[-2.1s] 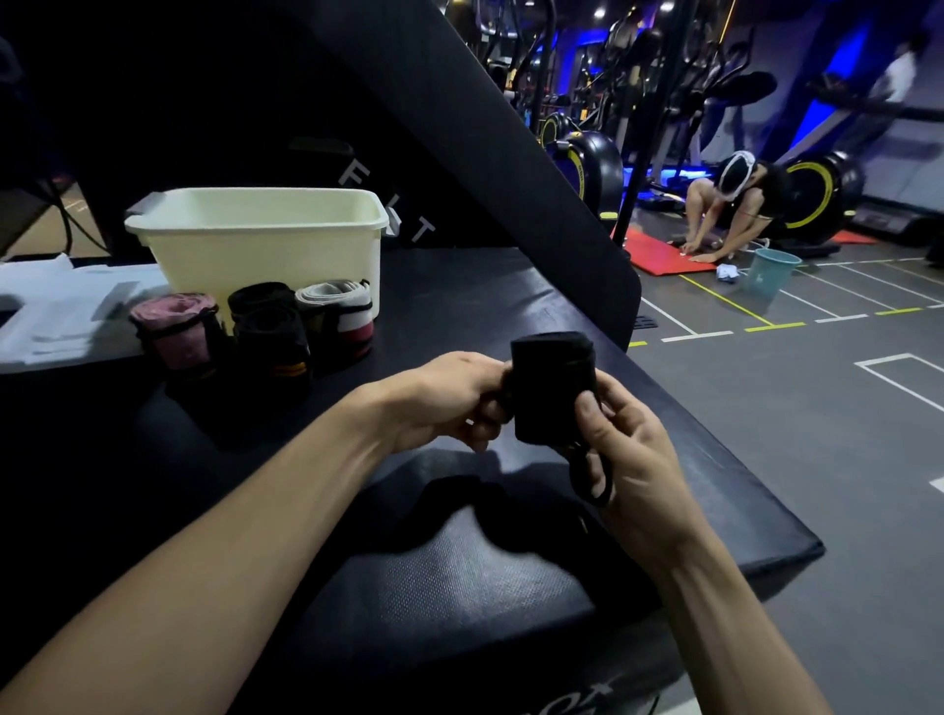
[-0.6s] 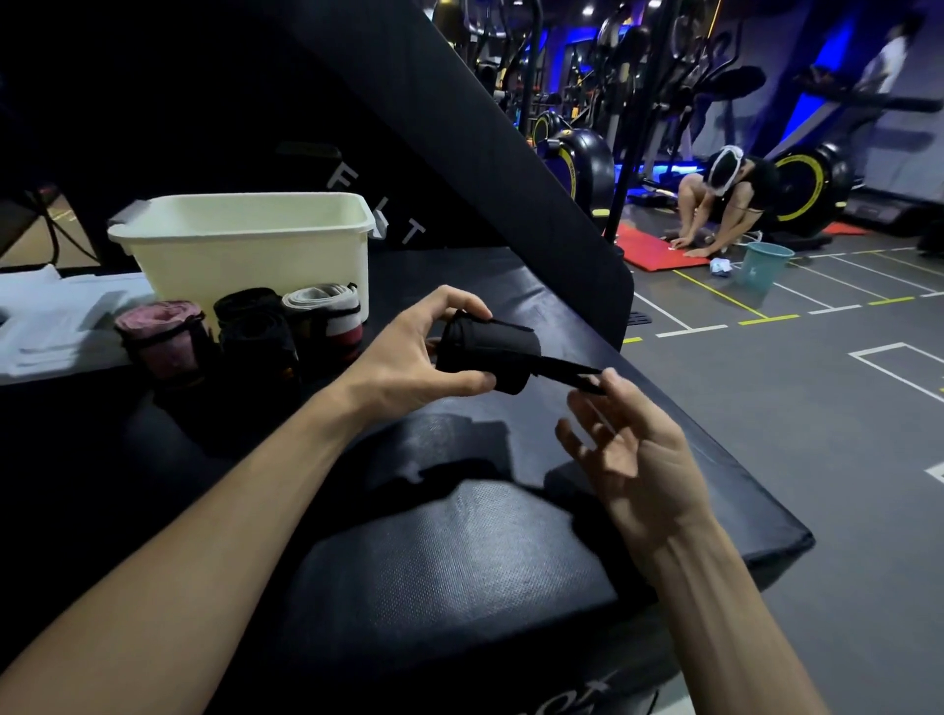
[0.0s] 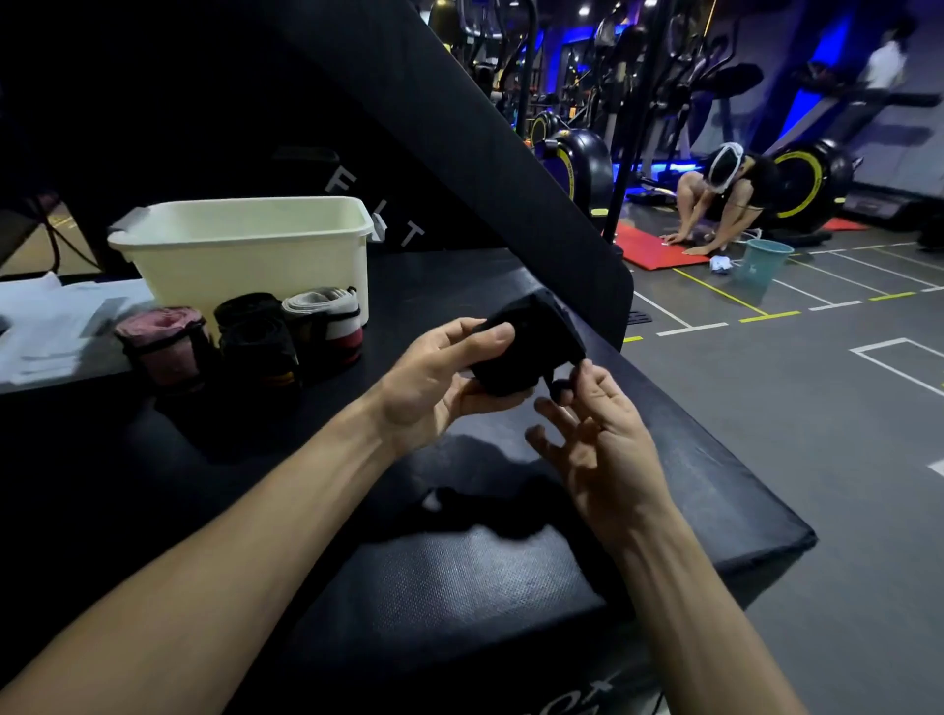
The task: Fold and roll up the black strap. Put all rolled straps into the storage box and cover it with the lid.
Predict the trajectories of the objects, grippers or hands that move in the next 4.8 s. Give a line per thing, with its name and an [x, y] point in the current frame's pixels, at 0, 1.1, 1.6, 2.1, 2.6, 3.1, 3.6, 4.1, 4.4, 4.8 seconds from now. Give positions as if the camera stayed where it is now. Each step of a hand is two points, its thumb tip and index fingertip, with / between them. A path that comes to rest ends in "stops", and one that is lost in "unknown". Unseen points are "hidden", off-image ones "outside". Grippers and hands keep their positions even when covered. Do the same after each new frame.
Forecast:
plain black rolled strap: [527, 343] [529, 450] [491, 379] [469, 376] [349, 382] [335, 382] [349, 379] outside outside outside
cream plastic storage box: [248, 258] [248, 258] [248, 258] [248, 258] [256, 249] [213, 186] outside outside outside outside
left hand: [515, 333]/[511, 339] [522, 438]/[536, 411] [488, 406]/[494, 352] [479, 427]/[466, 363] [152, 249]/[156, 211] [117, 181]/[125, 182] outside outside outside outside
right hand: [580, 363]/[575, 382] [541, 368]/[507, 391] [532, 365]/[519, 365] [477, 390]/[503, 324] [360, 427]/[351, 364] [356, 428]/[344, 366] [358, 402]/[367, 346] outside outside outside

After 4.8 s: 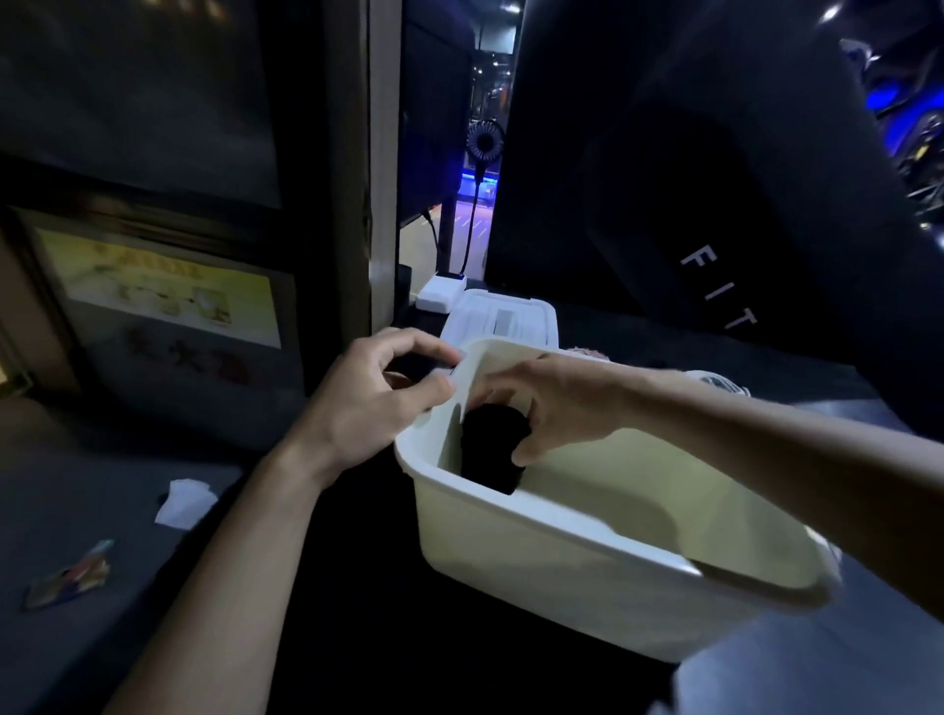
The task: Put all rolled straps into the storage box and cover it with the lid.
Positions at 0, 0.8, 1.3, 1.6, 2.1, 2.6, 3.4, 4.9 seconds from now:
plain black rolled strap: [493, 445] [418, 407] stops
black rolled strap with grey stripes: hidden [645, 361] [563, 308] [474, 447] [377, 433] stops
pink rolled strap: [587, 355] [587, 355] [587, 355] hidden hidden hidden [484, 411] [496, 417]
white and red rolled strap: [717, 383] [717, 383] [717, 383] [717, 383] [717, 383] [717, 383] hidden [703, 347]
cream plastic storage box: [597, 501] [576, 485] [593, 484] [595, 493] [523, 460] [481, 450] [497, 452] [510, 446]
left hand: [449, 375]/[460, 359] [414, 366]/[431, 344] [411, 356]/[444, 329] [410, 366]/[437, 337] [363, 353]/[380, 335] [312, 341]/[328, 325] [339, 361]/[375, 352] [358, 364]/[402, 368]
right hand: [517, 455]/[473, 412] [640, 382]/[627, 354] [587, 309]/[560, 267] [505, 482]/[432, 444] [569, 293]/[541, 293] [586, 370]/[557, 369] [491, 442]/[450, 386] [706, 364]/[677, 325]

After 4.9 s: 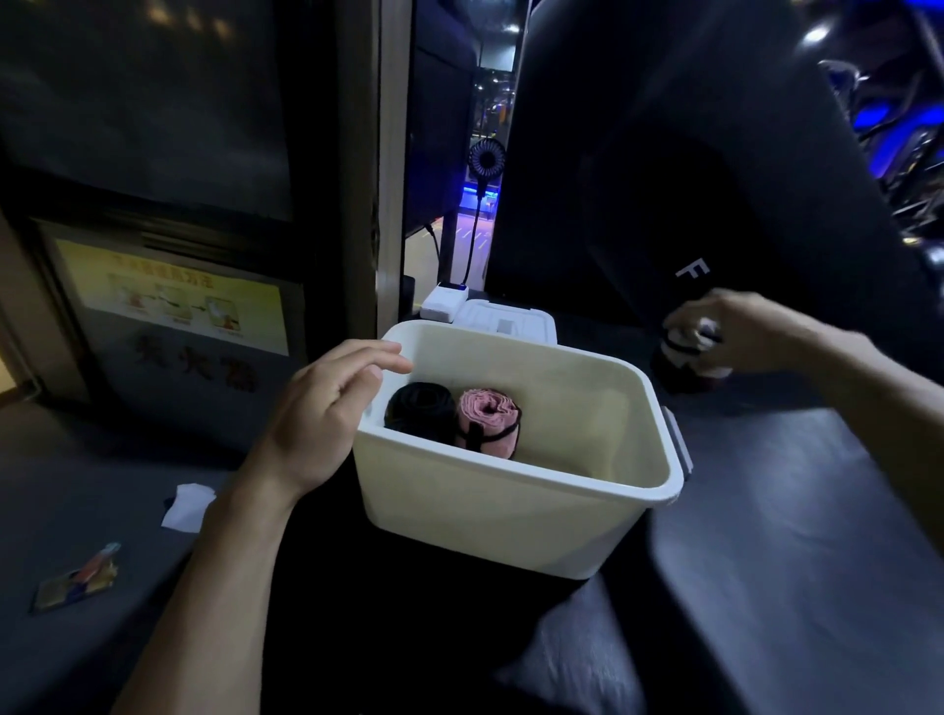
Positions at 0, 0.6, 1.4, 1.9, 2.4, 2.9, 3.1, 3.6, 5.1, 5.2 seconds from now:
black rolled strap with orange stripe: hidden hidden hidden [641, 332] [597, 412] [619, 436] [691, 448] stops
white and red rolled strap: [693, 354] [489, 436] [514, 447] [514, 447] [514, 447] [514, 447] [514, 447] [514, 447] hidden hidden
cream plastic storage box: [512, 447] [512, 450] [505, 448] [500, 448] [537, 449] [594, 454] [649, 459] [643, 468] stops
white box lid with handle: [504, 324] [504, 324] [504, 324] [504, 324] [504, 324] [504, 324] [504, 324] [514, 333] [683, 349] [695, 361]
left hand: [371, 367]/[411, 371] [368, 368]/[408, 372] [368, 375]/[415, 370] [370, 376]/[419, 371] [404, 382]/[447, 374] [471, 389]/[516, 383] [542, 391]/[582, 389] [498, 362]/[461, 375] [548, 270]/[555, 264] [558, 288]/[566, 290]
right hand: [697, 371]/[669, 334] [511, 472]/[454, 432] [620, 404]/[612, 413] [613, 337]/[619, 298] [607, 418]/[576, 371] [642, 430]/[604, 398] [715, 419]/[679, 387] [745, 386]/[721, 380] [872, 315]/[821, 360] [850, 375]/[854, 414]

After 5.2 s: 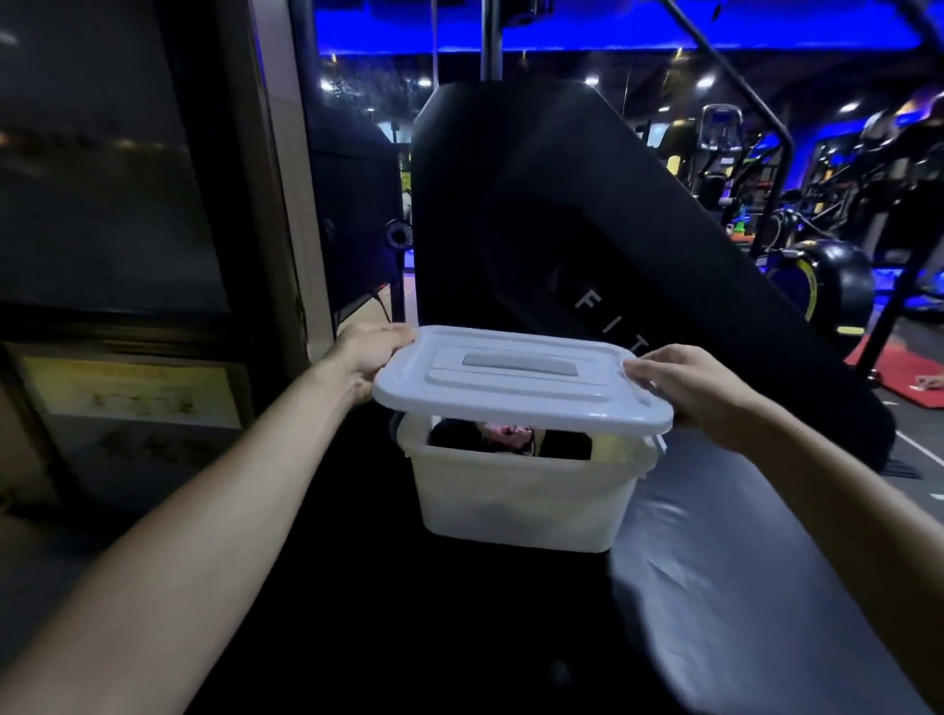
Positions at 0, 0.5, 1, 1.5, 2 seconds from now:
white box lid with handle: [521, 376] [523, 408] stops
left hand: [416, 337]/[419, 338] [437, 392]/[430, 380] [438, 392]/[435, 387] [441, 395]/[403, 408] [512, 466]/[488, 402]
right hand: [624, 368]/[633, 396] [617, 393]/[636, 409] [619, 404]/[629, 405] [613, 397]/[645, 383] [571, 442]/[577, 422]

